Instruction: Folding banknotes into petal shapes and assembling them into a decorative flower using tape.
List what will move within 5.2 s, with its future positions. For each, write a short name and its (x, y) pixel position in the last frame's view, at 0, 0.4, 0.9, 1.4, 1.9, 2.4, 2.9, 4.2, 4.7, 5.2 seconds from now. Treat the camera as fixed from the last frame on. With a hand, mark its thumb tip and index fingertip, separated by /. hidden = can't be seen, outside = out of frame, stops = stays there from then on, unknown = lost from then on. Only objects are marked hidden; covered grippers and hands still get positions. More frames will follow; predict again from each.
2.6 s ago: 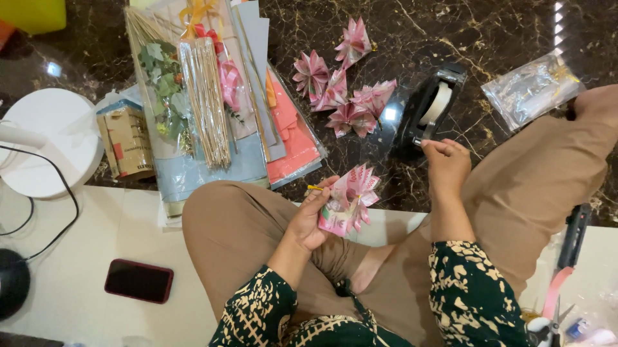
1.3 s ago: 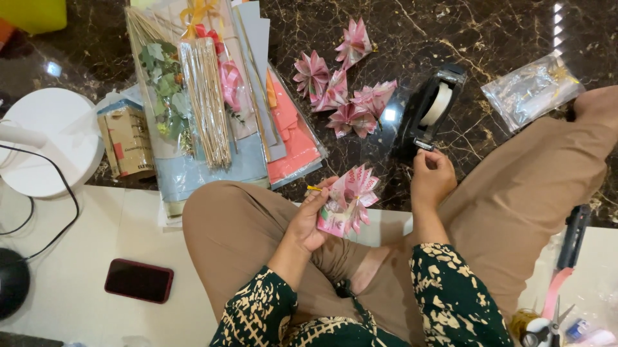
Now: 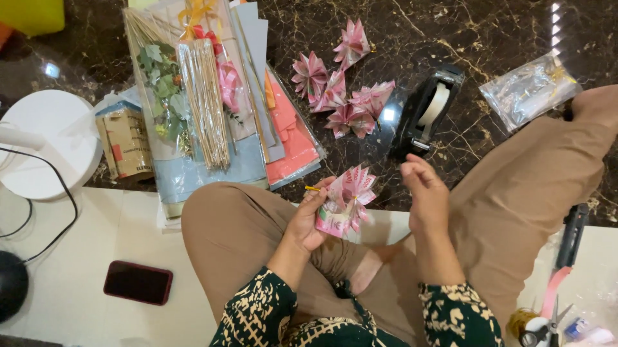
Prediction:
pink folded banknote flower: (345, 201) (343, 200) (343, 200) (342, 199) (341, 198) (344, 203) (344, 209) (355, 210) (344, 202) (345, 204)
left hand: (324, 190)/(333, 179) (322, 190)/(331, 179) (323, 190)/(330, 180) (322, 190)/(330, 179) (322, 190)/(328, 178) (324, 194)/(331, 181) (331, 196)/(339, 183) (338, 200)/(347, 185) (324, 187)/(334, 178) (326, 187)/(337, 182)
right hand: (405, 170)/(403, 170) (374, 200)/(367, 199) (364, 201)/(358, 198) (358, 199)/(354, 196) (357, 199)/(353, 187) (360, 207)/(355, 198) (360, 212)/(360, 206) (367, 207)/(371, 207) (377, 199)/(378, 196) (360, 208)/(361, 203)

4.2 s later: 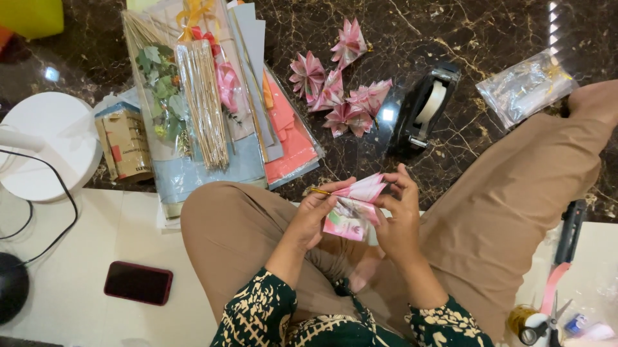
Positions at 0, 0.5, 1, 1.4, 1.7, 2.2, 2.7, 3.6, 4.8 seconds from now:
pink folded banknote flower: (352, 206) (342, 199) (343, 201) (349, 197) (346, 191) (347, 193) (346, 184) (355, 184) (352, 206)
left hand: (336, 197)/(345, 182) (322, 184)/(332, 176) (323, 184)/(335, 179) (341, 196)/(341, 176) (336, 189)/(334, 177) (343, 194)/(333, 177) (345, 202)/(331, 174) (349, 201)/(349, 182) (343, 196)/(350, 188)
right hand: (364, 204)/(369, 203) (374, 196)/(376, 193) (357, 205)/(358, 199) (364, 204)/(367, 190) (383, 191)/(383, 181) (354, 208)/(357, 191) (334, 219)/(342, 200) (363, 194)/(356, 199) (361, 204)/(368, 181)

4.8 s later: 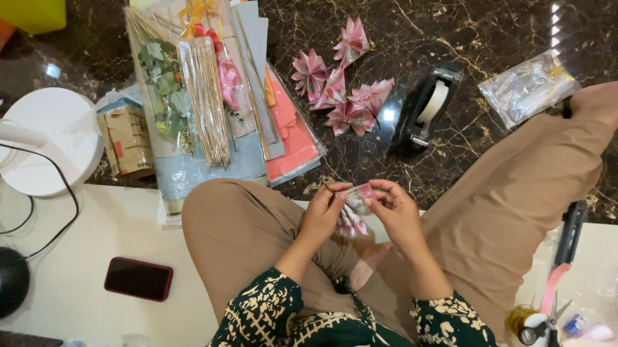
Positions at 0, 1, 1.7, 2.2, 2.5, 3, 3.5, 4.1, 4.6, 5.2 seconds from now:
pink folded banknote flower: (353, 206) (354, 186) (363, 195) (363, 199) (360, 197) (356, 197) (361, 189) (364, 184) (356, 177) (367, 177)
left hand: (345, 195)/(352, 187) (358, 208)/(355, 192) (355, 203)/(359, 191) (348, 197)/(360, 190) (350, 198)/(354, 187) (348, 196)/(350, 184) (353, 203)/(356, 185) (350, 206)/(338, 180) (342, 196)/(342, 181) (348, 200)/(349, 181)
right hand: (363, 204)/(370, 181) (365, 206)/(369, 199) (362, 207)/(365, 189) (371, 210)/(372, 192) (368, 200)/(375, 183) (359, 200)/(368, 175) (374, 193)/(371, 180) (366, 203)/(374, 179) (358, 207)/(377, 183) (377, 193)/(383, 193)

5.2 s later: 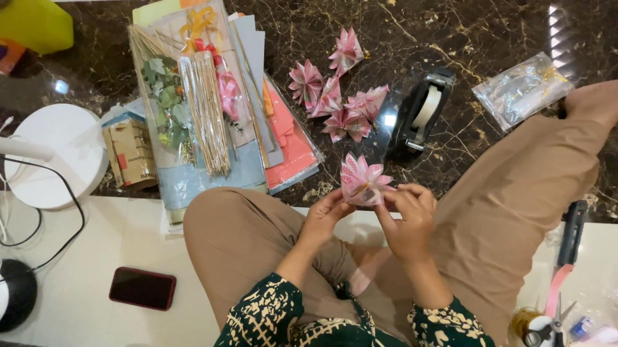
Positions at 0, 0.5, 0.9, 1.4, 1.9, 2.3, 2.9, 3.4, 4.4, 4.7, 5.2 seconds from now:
pink folded banknote flower: (364, 181) (367, 185) (361, 182) (361, 186) (361, 184) (361, 187) (349, 196) (339, 206) (345, 197) (347, 199) (349, 202)
left hand: (346, 205)/(347, 186) (349, 207)/(352, 190) (351, 210)/(349, 194) (351, 210)/(350, 198) (353, 212)/(351, 198) (354, 212)/(356, 209) (352, 219)/(344, 199) (345, 218)/(345, 204) (303, 238)/(308, 228) (303, 241)/(308, 233) (330, 217)/(337, 210)
right hand: (373, 197)/(379, 197) (380, 198)/(389, 200) (377, 193)/(383, 190) (371, 199)/(383, 200) (375, 195)/(377, 198) (365, 212)/(380, 182) (369, 215)/(366, 207) (369, 220)/(372, 196) (359, 210)/(366, 214) (363, 207)/(365, 207) (361, 207)/(366, 208)

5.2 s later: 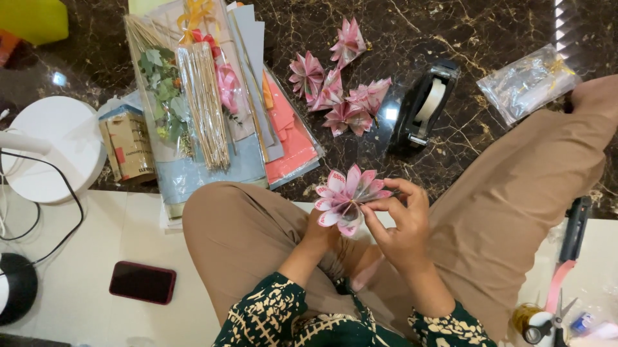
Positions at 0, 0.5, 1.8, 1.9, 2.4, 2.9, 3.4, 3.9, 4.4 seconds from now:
pink folded banknote flower: (351, 199) (348, 200) (349, 212) (348, 213) stops
left hand: (332, 214)/(338, 206) (331, 211)/(339, 205) (337, 201)/(348, 189) (334, 192)/(352, 184) (338, 193)/(351, 193) (342, 219)/(344, 198) (340, 196)/(341, 195) (341, 203)/(349, 191) (339, 196)/(350, 189)
right hand: (363, 204)/(369, 206) (370, 204)/(363, 205) (379, 207)/(382, 200) (368, 213)/(375, 204) (358, 208)/(366, 210) (430, 152)/(434, 143) (418, 142)/(423, 138) (420, 142)/(426, 140) (417, 147)/(426, 152)

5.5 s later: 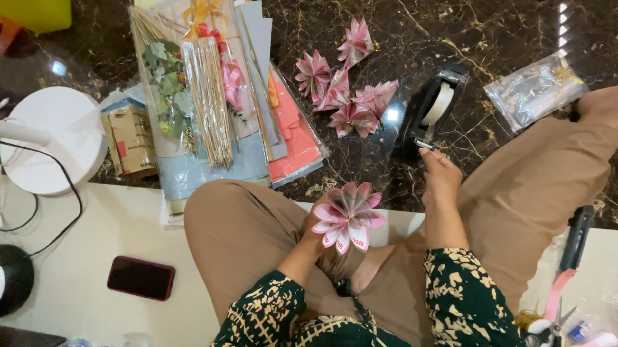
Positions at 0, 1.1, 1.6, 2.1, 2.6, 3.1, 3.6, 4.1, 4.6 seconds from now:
pink folded banknote flower: (349, 216) (349, 217) (348, 215) (330, 206) (318, 196) (323, 196) (330, 205) (331, 208) (342, 213)
left hand: (345, 212)/(349, 192) (349, 215)/(350, 193) (352, 217)/(351, 197) (353, 212)/(352, 194) (353, 214)/(350, 199) (360, 214)/(357, 195) (342, 206)/(351, 187) (333, 198)/(352, 182) (339, 201)/(343, 171)
right hand: (423, 150)/(427, 153) (419, 154)/(424, 160) (423, 154)/(429, 158) (422, 160)/(427, 162) (388, 192)/(373, 190) (370, 194)/(369, 188) (369, 203)/(369, 181) (381, 203)/(370, 199) (387, 202)/(393, 175)

